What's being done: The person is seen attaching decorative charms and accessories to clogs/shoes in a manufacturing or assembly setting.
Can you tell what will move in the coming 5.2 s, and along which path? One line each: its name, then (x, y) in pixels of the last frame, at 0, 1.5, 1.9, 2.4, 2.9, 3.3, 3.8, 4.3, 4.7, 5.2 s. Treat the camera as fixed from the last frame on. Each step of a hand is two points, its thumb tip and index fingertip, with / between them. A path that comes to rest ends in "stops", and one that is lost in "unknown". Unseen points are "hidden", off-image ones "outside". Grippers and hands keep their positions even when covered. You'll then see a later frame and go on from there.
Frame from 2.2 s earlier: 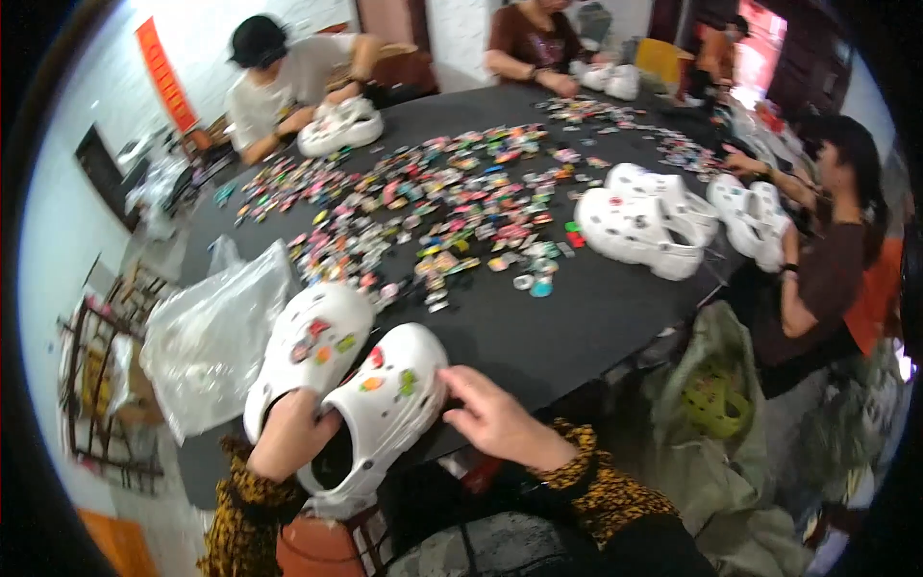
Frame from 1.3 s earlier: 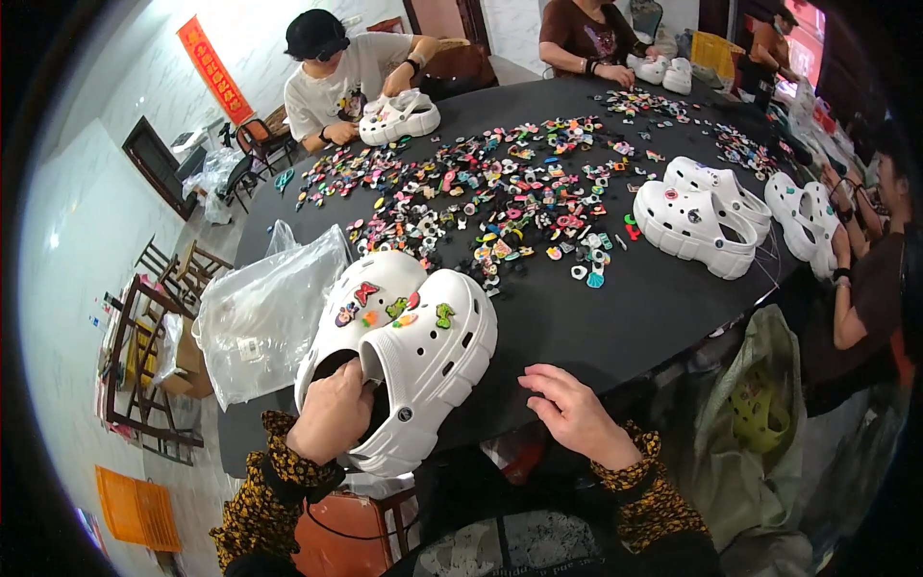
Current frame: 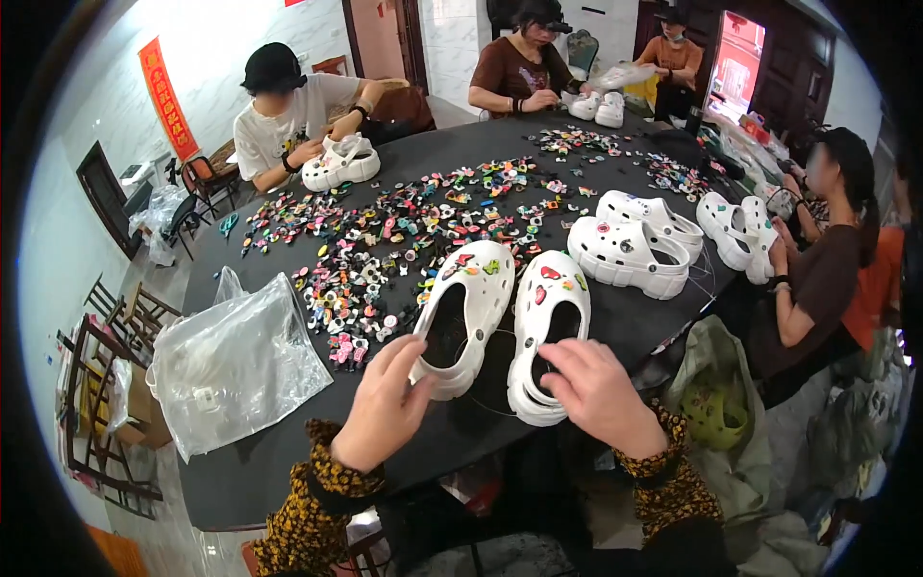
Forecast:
white clog with charms: (464, 317) (557, 159) (590, 185) stops
white clog with charms: (549, 332) (627, 128) (665, 171) (674, 194) stops
green woven sack: (714, 411) (714, 411) (714, 411) (714, 411) (714, 411) (704, 420) (706, 395) (697, 419) (703, 424) (702, 367)
left hand: (432, 384)/(426, 348) (366, 469)/(364, 457) (368, 470)/(364, 459) (360, 471)/(358, 460) (364, 454)/(357, 449) (344, 455)/(341, 446) (370, 453)/(362, 446) (339, 460)/(335, 447) stops
right hand: (549, 380)/(547, 348) (584, 155)/(613, 146) (623, 180)/(626, 165) (663, 240)/(660, 222) (712, 441)/(717, 429) (612, 487)/(610, 482) (717, 435)/(731, 417) (731, 495)/(760, 493) (709, 505)/(713, 509) (717, 383)/(729, 390)

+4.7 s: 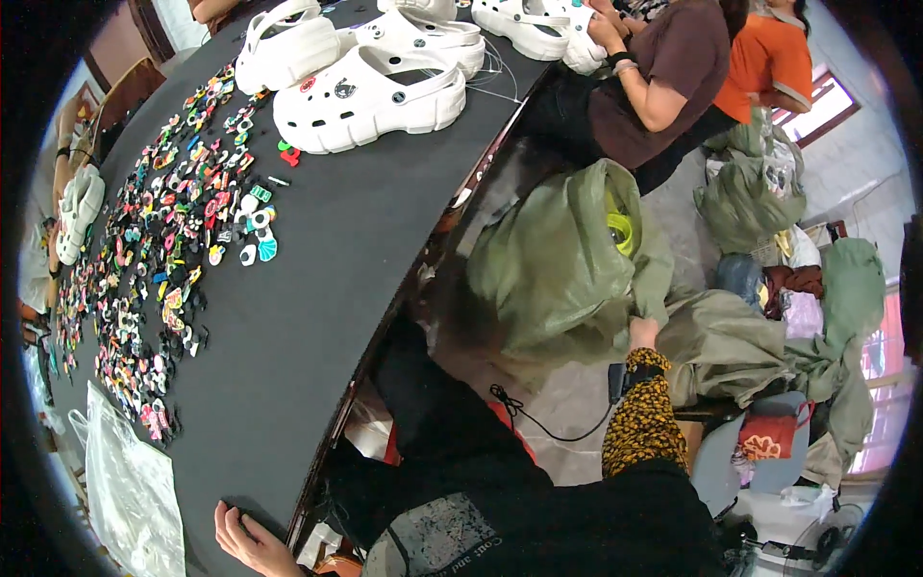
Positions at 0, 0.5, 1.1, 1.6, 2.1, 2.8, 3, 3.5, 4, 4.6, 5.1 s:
green woven sack: (570, 267) (535, 264) (528, 270) (519, 289) (541, 284) (545, 269) (556, 264) (554, 283) (546, 293) (519, 311) (508, 313)
right hand: (622, 321)/(629, 322) (568, 200)/(586, 201) (526, 201)/(531, 210) (480, 212)/(466, 215) (453, 238)/(450, 244) (481, 240)/(482, 234) (497, 238)/(496, 231) (465, 308)/(462, 298) (436, 324)/(426, 313) (617, 263)/(636, 232) (608, 264)/(613, 263)

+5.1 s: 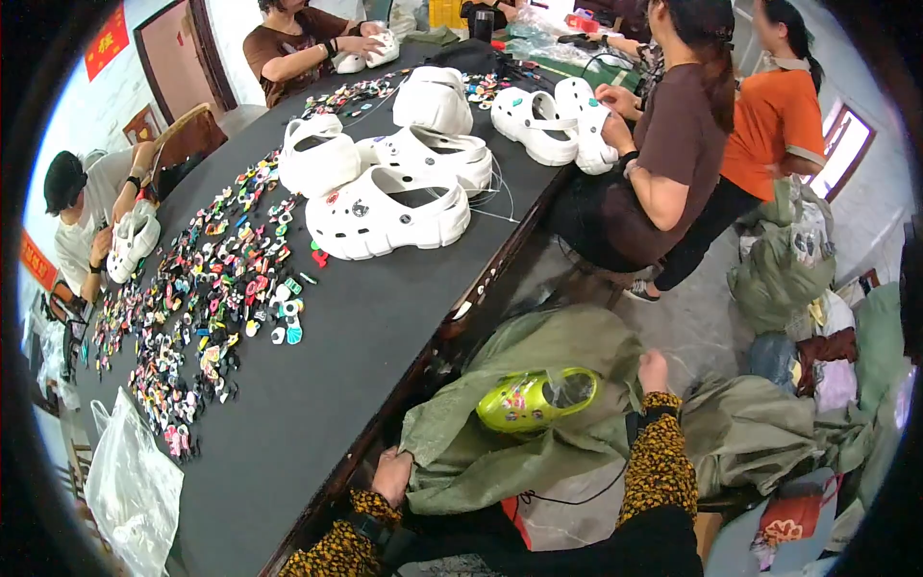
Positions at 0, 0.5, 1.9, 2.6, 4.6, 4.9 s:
green woven sack: (522, 411) (549, 420) (559, 410) (543, 412) (506, 372) (552, 377)
left hand: (415, 449)/(426, 443) (418, 446)/(426, 436) (483, 512)/(509, 507) (480, 519)/(489, 516) (413, 460)/(416, 459) (429, 473)/(435, 470)
right hand: (643, 362)/(649, 360) (704, 378)/(696, 375) (679, 434)/(668, 427) (639, 419)/(641, 407) (602, 261)/(602, 245) (628, 277)/(627, 273)

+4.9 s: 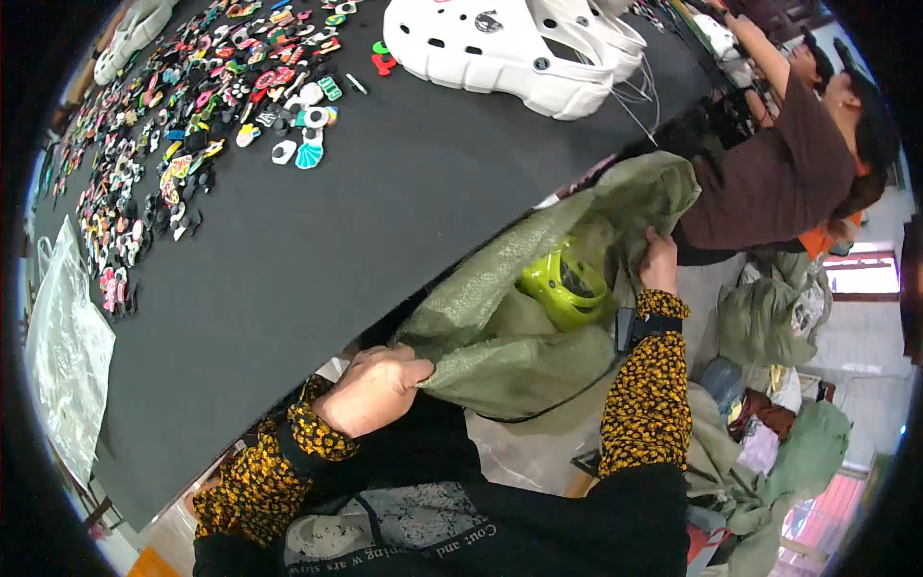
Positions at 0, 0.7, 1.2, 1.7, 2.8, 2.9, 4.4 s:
green woven sack: (548, 303) (527, 332) (532, 335) (495, 342) outside stops
lime green clog with charms: (562, 286) (531, 285) (567, 291) (590, 310) hidden hidden (140, 346)
clear plastic shoe bag: (565, 281) (534, 282) (568, 290) (576, 307) hidden hidden (139, 298)
left hand: (391, 379)/(400, 378) (404, 404)/(419, 379) (415, 415)/(426, 383) (407, 405)/(424, 380) (138, 472)/(87, 427) (131, 467)/(82, 426) (117, 433)/(79, 418)
right hand: (623, 230)/(622, 226) (560, 298)/(568, 283) (583, 283)/(597, 280) (686, 300)/(690, 324) unknown

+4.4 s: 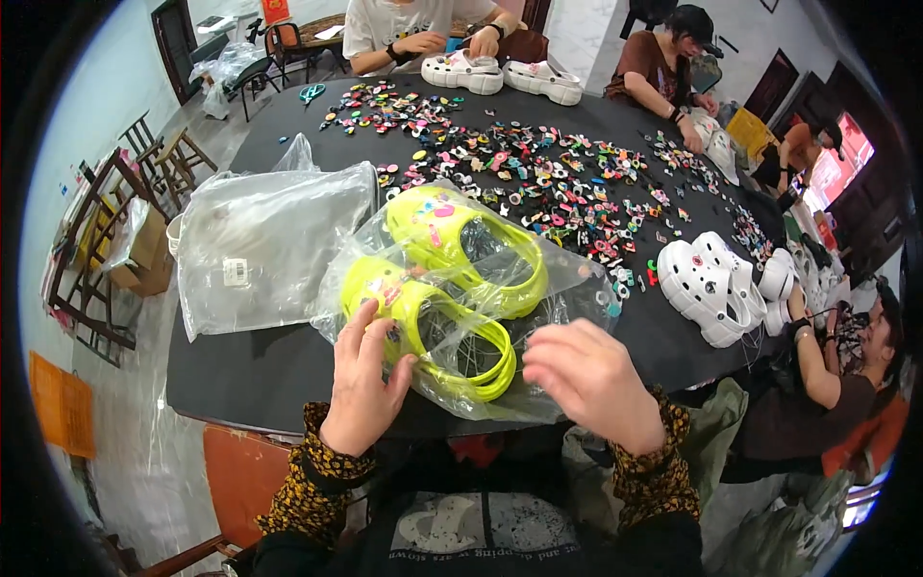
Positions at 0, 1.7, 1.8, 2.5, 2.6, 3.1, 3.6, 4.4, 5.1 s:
lime green clog with charms: (425, 326) (497, 374) (497, 376) (569, 344) (564, 343) (557, 363) (557, 380) (518, 392) (421, 392)
lime green clog with heart charm: (464, 250) (504, 248) (502, 255) (593, 245) (591, 245) (580, 279) (582, 298) (543, 312) (442, 301)
clear plastic shoe bag: (461, 303) (454, 307) (444, 304) (300, 251) (287, 253) (299, 269) (300, 257) (287, 231) (274, 239)
left hand: (402, 358)/(388, 319) (351, 242)/(362, 251) (340, 232)/(350, 242) (177, 223)/(181, 227) (165, 231)/(167, 231) (323, 319)/(335, 249) (318, 235)/(301, 169) (271, 176)/(270, 172) (347, 284)/(344, 241)
right hand: (529, 379)/(534, 357) (597, 357)/(576, 331) (598, 359)/(577, 333) (643, 343)/(636, 316) (642, 342)/(637, 313) (623, 359)/(621, 336) (618, 376)/(615, 352) (579, 389)/(576, 364) (484, 382)/(475, 350)

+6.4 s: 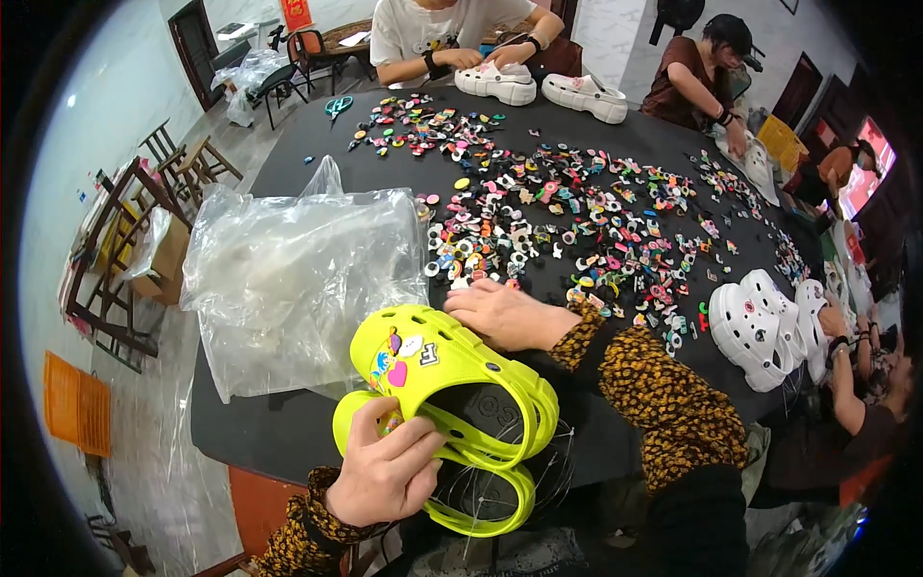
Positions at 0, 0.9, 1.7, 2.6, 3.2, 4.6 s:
lime green clog with charms: (440, 473) (437, 465) (443, 470) (444, 471) (443, 468) (433, 453)
lime green clog with heart charm: (454, 382) (454, 379) (458, 383) (462, 384) (458, 383) (477, 389)
pile of colorful shoe charms: (555, 224) (567, 209) (598, 233) (606, 226) (602, 222) (595, 268)
left hand: (430, 462)/(441, 438) (444, 465)/(451, 446) (435, 447)/(445, 432) (433, 444)/(443, 430) (437, 448)/(447, 433) (389, 486)/(360, 454)
right hand: (472, 329)/(457, 317) (438, 267)/(437, 242) (569, 280)/(557, 264) (528, 281)/(512, 272) (563, 290)/(555, 286) (529, 470)/(531, 450)

